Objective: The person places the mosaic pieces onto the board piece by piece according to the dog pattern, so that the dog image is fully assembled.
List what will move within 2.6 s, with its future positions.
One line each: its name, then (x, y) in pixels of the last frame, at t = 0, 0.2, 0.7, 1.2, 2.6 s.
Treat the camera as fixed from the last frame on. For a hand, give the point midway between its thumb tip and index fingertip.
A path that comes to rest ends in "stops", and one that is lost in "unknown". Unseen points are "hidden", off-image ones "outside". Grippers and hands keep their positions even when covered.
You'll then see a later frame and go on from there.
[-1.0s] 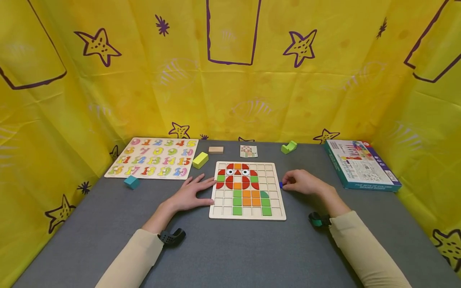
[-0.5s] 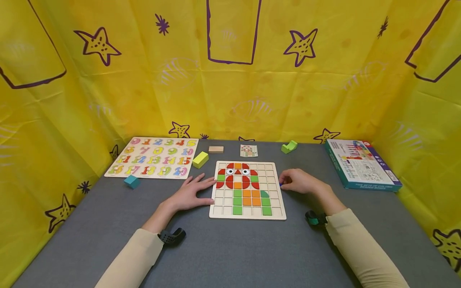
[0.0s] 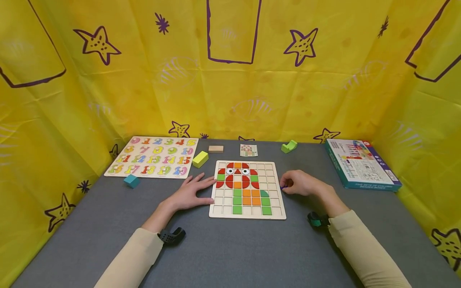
small dark blue mosaic piece: (282, 187) (282, 187) (274, 192) (272, 194) hidden
right hand: (280, 191) (279, 191) (272, 196) (270, 197) unknown

